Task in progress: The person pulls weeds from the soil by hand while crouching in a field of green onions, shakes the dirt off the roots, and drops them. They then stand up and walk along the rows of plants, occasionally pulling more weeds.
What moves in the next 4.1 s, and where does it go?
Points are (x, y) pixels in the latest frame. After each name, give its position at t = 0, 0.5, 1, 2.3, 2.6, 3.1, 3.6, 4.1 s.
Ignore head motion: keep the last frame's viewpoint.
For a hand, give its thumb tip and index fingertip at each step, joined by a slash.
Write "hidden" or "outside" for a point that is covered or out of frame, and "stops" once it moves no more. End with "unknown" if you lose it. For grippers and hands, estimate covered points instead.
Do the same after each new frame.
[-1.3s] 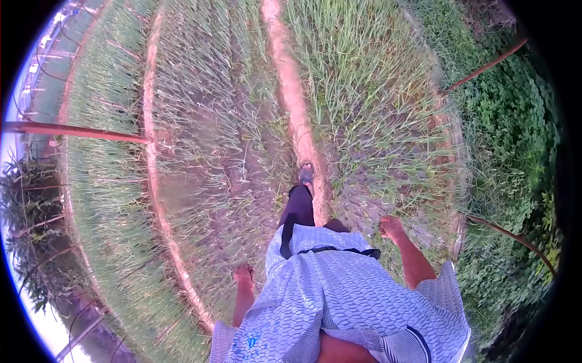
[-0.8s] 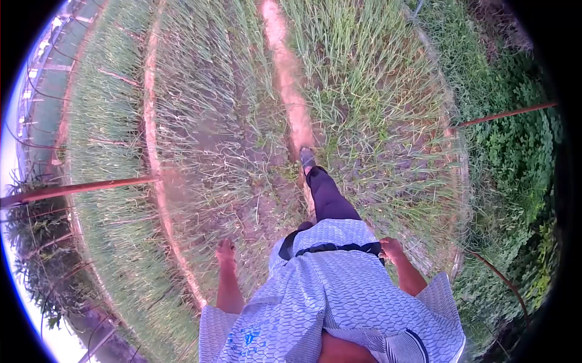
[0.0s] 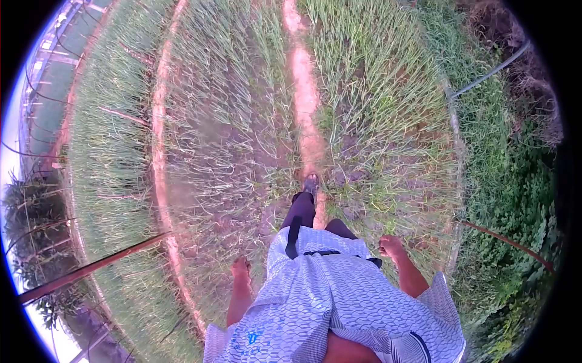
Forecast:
left hand: (245, 256)/(245, 258) (226, 129)/(227, 131) (244, 66)/(243, 66) outside outside outside outside outside
right hand: (381, 244)/(379, 241) (383, 156)/(381, 155) (360, 25)/(359, 24) outside outside outside outside outside

